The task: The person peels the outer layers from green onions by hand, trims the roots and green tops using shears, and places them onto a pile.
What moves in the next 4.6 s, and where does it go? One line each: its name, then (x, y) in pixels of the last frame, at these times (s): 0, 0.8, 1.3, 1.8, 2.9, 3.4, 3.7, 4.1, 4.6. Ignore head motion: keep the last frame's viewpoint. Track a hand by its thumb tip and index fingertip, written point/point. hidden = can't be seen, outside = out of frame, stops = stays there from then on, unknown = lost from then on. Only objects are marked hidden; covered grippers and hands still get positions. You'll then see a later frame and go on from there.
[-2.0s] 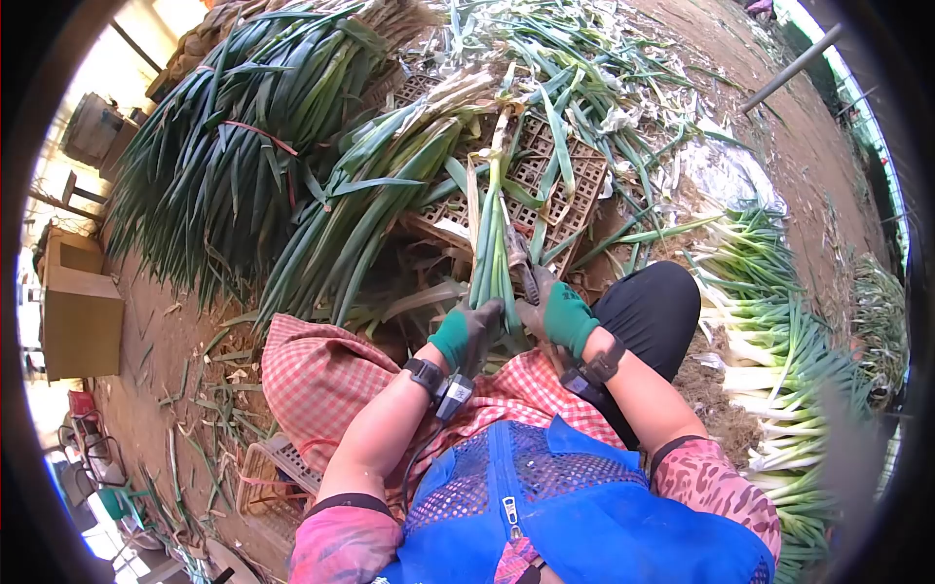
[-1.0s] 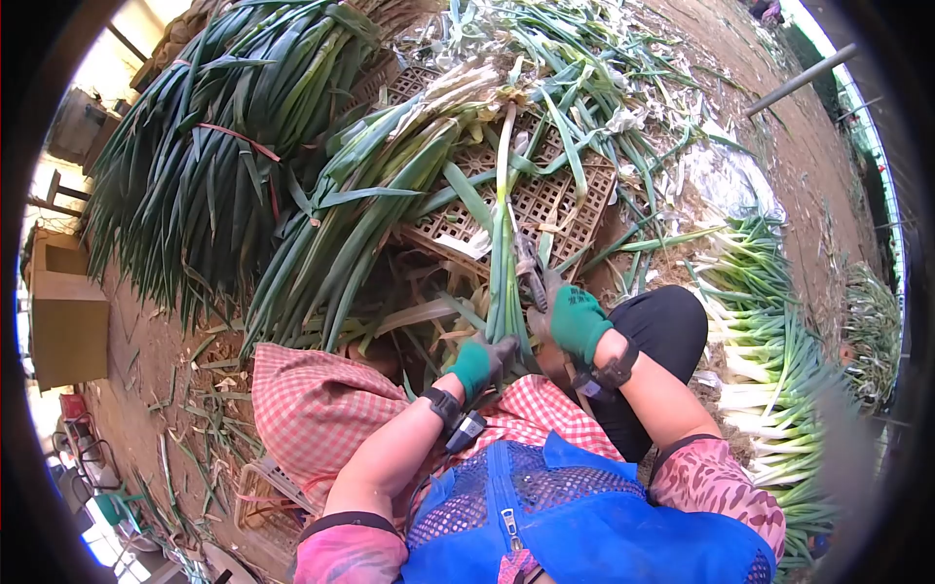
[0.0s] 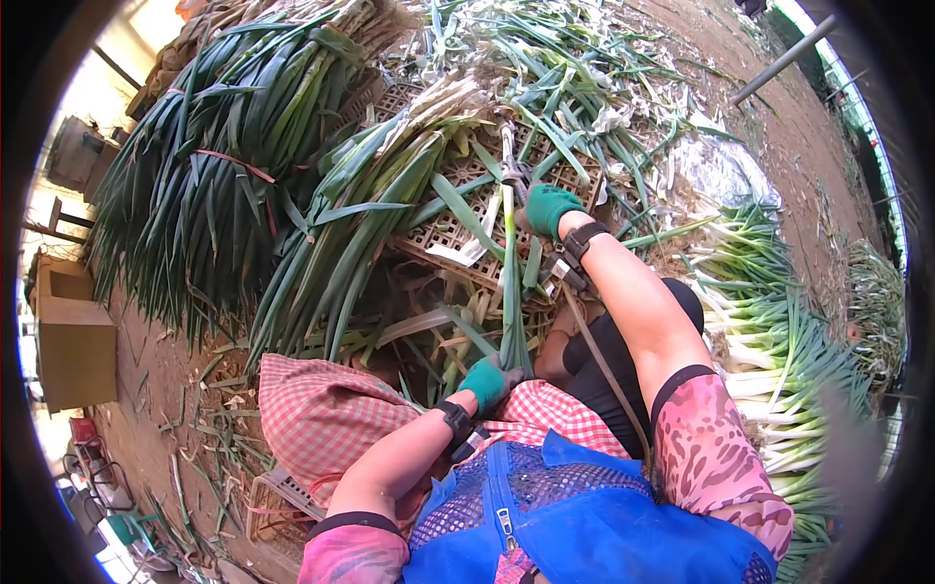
metal air gun with hose: (517, 178) (545, 253) (519, 253) (515, 262) (505, 229) (545, 252) (533, 255) (539, 260) (544, 249)
slender green onion: (510, 255) (535, 229) stops
long green onion: hidden (467, 228) (485, 239) (483, 248) (496, 251) (487, 222) stops
bunch of unpeeled green onions: (365, 204) (365, 204) (365, 204) (365, 204) (365, 204) (344, 208) (382, 226) (380, 243) (365, 243)
thick green onion: hidden hidden hidden hidden hidden hidden hidden (415, 160) (436, 236)
left hand: (522, 372)/(506, 364) (469, 301)/(462, 290) (506, 280)/(478, 262) (490, 341)/(495, 346) (517, 353)/(509, 351) (339, 269)/(310, 248) (451, 298)/(442, 300) (449, 244)/(418, 206) (507, 272)/(469, 239)
right hand: (526, 215)/(536, 209) (545, 284)/(561, 274) (520, 294)/(536, 273) (521, 298)/(536, 276) (524, 266)/(530, 242) (542, 292)/(567, 269) (533, 295)/(556, 274) stops

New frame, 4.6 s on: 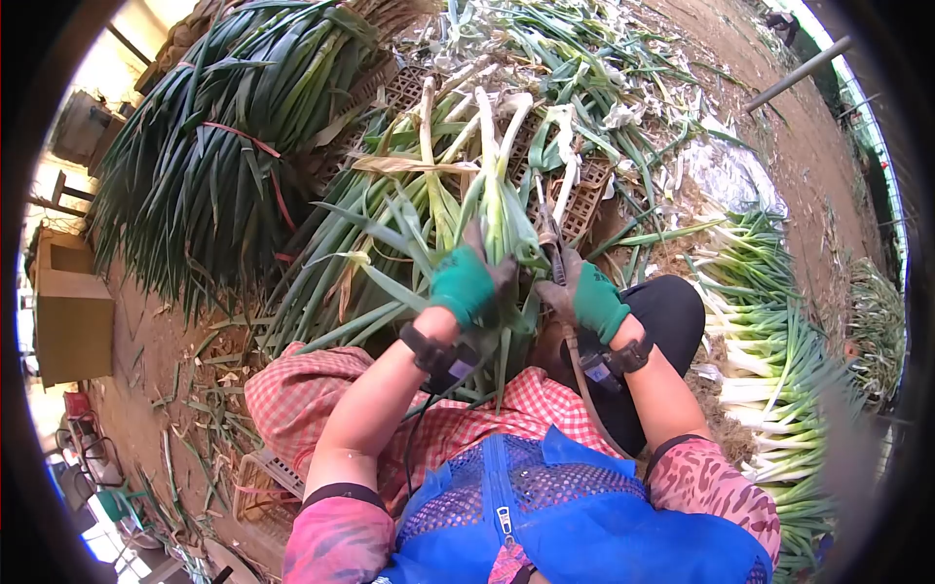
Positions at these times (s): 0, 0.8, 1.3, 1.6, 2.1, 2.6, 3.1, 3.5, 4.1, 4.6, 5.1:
metal air gun with hose: (549, 237) (508, 188) (541, 286) (583, 248) (563, 211) (541, 232) (551, 274) (544, 283) (536, 315) (533, 237) (531, 260)
green onion with white stalk: (494, 219) (502, 251) (501, 246) (576, 304) (548, 279) (555, 229) stops
thick green onion: (437, 204) (437, 204) (437, 204) (437, 204) (437, 204) (439, 215) (459, 228) (469, 218) (508, 231) (510, 240) (506, 227)
left hand: (510, 257)/(474, 222) (515, 302)/(477, 257) (508, 279)/(501, 257) (570, 348)/(547, 308) (537, 325)/(517, 294) (463, 254)/(433, 247) (481, 299)/(467, 291) (487, 256)/(473, 239) (497, 255)/(482, 258) (495, 255)/(479, 256) (495, 283)/(511, 269)
right hand: (539, 286)/(557, 265) (513, 219)/(528, 213) (552, 334)/(554, 310) (584, 297)/(602, 271) (565, 245)/(581, 237) (543, 270)/(563, 252) (549, 314)/(572, 291) (542, 320)/(566, 299) (539, 365)/(558, 335) (533, 273)/(555, 259) (529, 299)/(555, 279)

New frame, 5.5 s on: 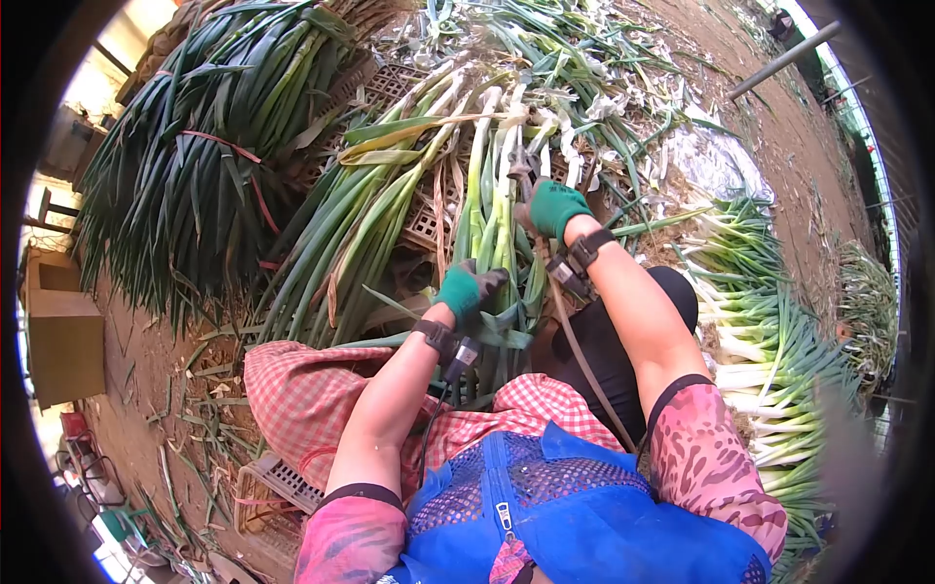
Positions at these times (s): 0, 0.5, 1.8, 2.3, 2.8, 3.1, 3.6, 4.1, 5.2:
metal air gun with hose: (522, 175) (525, 178) (501, 263) (493, 285) (493, 190) (483, 281) (487, 215) (468, 177) (497, 260)
thick green onion: (501, 231) (507, 231) (508, 154) stops
green onion with white stalk: hidden hidden (444, 217) (450, 235) (452, 230) (439, 216) (455, 232) (462, 240) (462, 240)
left hand: (489, 283)/(501, 271) (511, 290)/(496, 286) (435, 243)/(420, 242) (431, 230)/(435, 253) (458, 250)/(444, 256) (448, 228)/(449, 238) (458, 247)/(454, 260) (479, 270)/(460, 269) (441, 242)/(444, 247)
right hand: (526, 208)/(543, 197) (529, 212)/(544, 197) (505, 309)/(528, 290) (497, 331)/(519, 307) (488, 223)/(513, 212) (491, 329)/(506, 300) (487, 250)/(513, 236) (483, 211)/(490, 199) (500, 305)/(524, 280)

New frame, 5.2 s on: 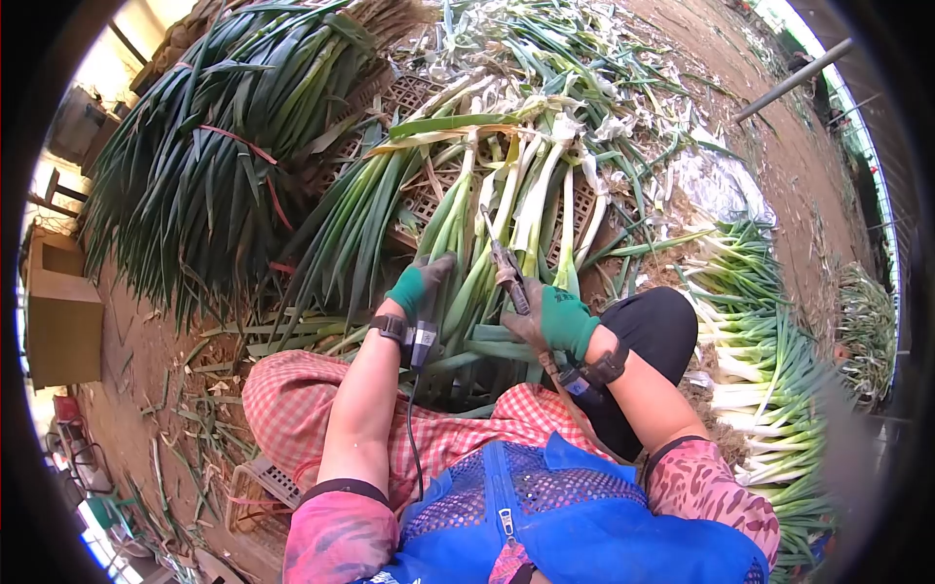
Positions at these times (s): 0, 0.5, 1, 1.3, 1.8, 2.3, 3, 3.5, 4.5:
metal air gun with hose: (507, 274) (487, 199) (479, 185) (476, 188) (475, 170) (513, 158) (502, 213) (507, 218) (468, 228)
bunch of unpeeled green onions: (365, 207) (365, 207) (365, 207) (365, 207) (365, 207) (365, 207) (379, 181) (425, 197) hidden
long green onion: (450, 226) (460, 243) (449, 237) (443, 236) (437, 229) (456, 231) (472, 250) (472, 250) hidden
pale-stemmed green onion: hidden hidden hidden hidden hidden hidden hidden (445, 169) (427, 164)
thick green onion: hidden hidden hidden hidden hidden hidden hidden (431, 182) (396, 189)
left hand: (452, 254)/(454, 260) (464, 283)/(457, 282) (446, 291)/(449, 285) (435, 273)/(454, 286) (429, 271)/(448, 286) (452, 273)/(436, 264) (374, 250)/(351, 239) (448, 298)/(427, 283) (424, 248)/(400, 223)
right hand: (509, 318)/(532, 295) (490, 234)/(508, 229) (484, 217)/(500, 213) (484, 219)/(502, 207) (481, 197)/(493, 185) (508, 179)/(520, 182) (508, 243)/(530, 223) (501, 246)/(524, 240) (467, 253)/(496, 240)

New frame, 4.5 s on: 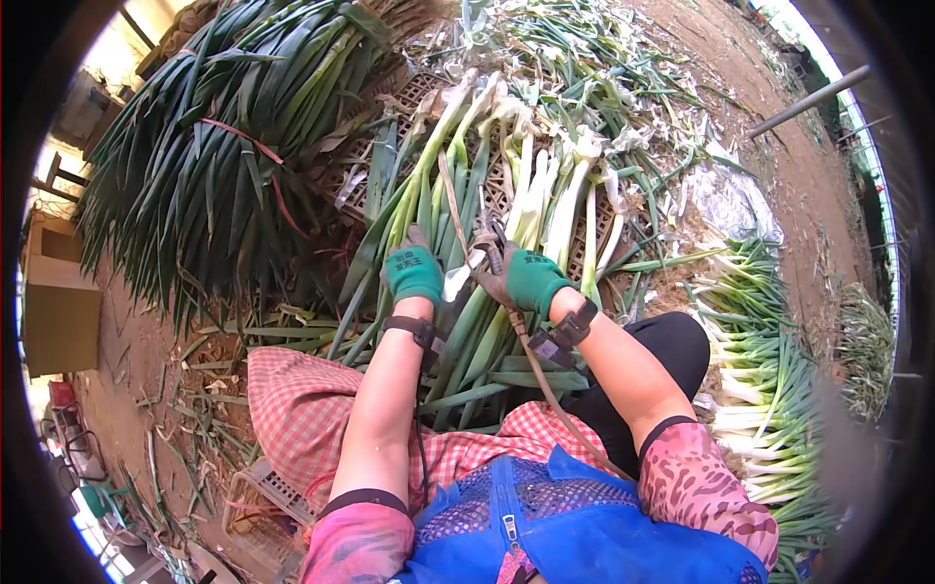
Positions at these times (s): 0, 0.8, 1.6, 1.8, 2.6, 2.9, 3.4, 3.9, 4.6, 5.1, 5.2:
metal air gun with hose: (488, 245) (480, 238) (475, 281) (464, 282) (473, 257) (473, 217) (470, 146) (463, 224) (462, 135) (507, 182) (506, 185)
pale-stemmed green onion: (446, 182) (446, 182) (446, 182) (446, 182) (449, 219) (449, 231) (453, 230) (452, 210) stops
thick green onion: (411, 197) (434, 222) (430, 219) (432, 220) (445, 227) (443, 232) (443, 231) (414, 216) (413, 217) (384, 206) (384, 206)
left hand: (438, 261)/(414, 234) (472, 303)/(464, 292) (429, 251)/(405, 239) (432, 269)/(410, 261) (448, 271)/(430, 259) (452, 272)/(436, 262) (451, 274)/(437, 267) (411, 240)/(412, 255) (402, 256)/(400, 245) (463, 254)/(429, 233) (461, 254)/(434, 236)
right hand: (486, 274)/(515, 259) (481, 266)/(504, 250) (481, 318)/(495, 288) (470, 321)/(495, 289) (474, 293)/(501, 272) (473, 251)/(498, 233) (477, 179)/(481, 164) (468, 261)/(488, 252) (459, 161)/(475, 163) (504, 199)/(529, 171) (499, 198)/(518, 166)

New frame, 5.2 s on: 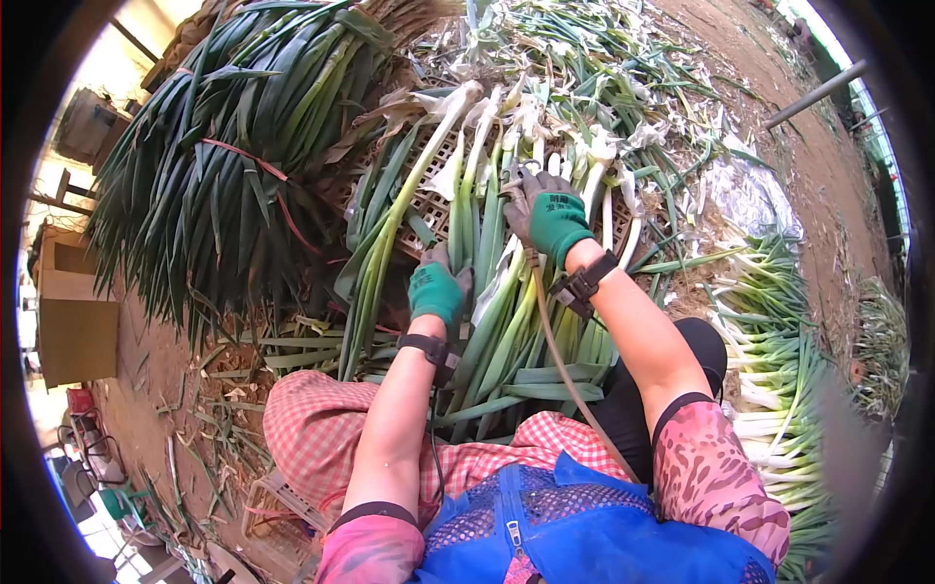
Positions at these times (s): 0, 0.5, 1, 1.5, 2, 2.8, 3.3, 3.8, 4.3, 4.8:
pale-stemmed green onion: (466, 216) (490, 218) (561, 384) (557, 450) hidden hidden hidden hidden hidden hidden
thick green onion: (393, 219) (443, 218) (526, 333) (481, 394) (477, 386) (123, 413) (211, 471) (245, 472) hidden hidden
left hand: (473, 266)/(445, 248) (460, 305)/(463, 306) (524, 251)/(533, 232) (539, 382)/(558, 333) (563, 405)/(549, 364) unknown
right hand: (510, 208)/(529, 173) (490, 165)/(484, 171) (539, 387)/(531, 356) (552, 481)/(543, 428) (520, 169)/(527, 150) (663, 254)/(656, 212) (581, 219)/(568, 221) (565, 266)/(566, 261) (568, 274)/(564, 271) (507, 570)/(490, 553)

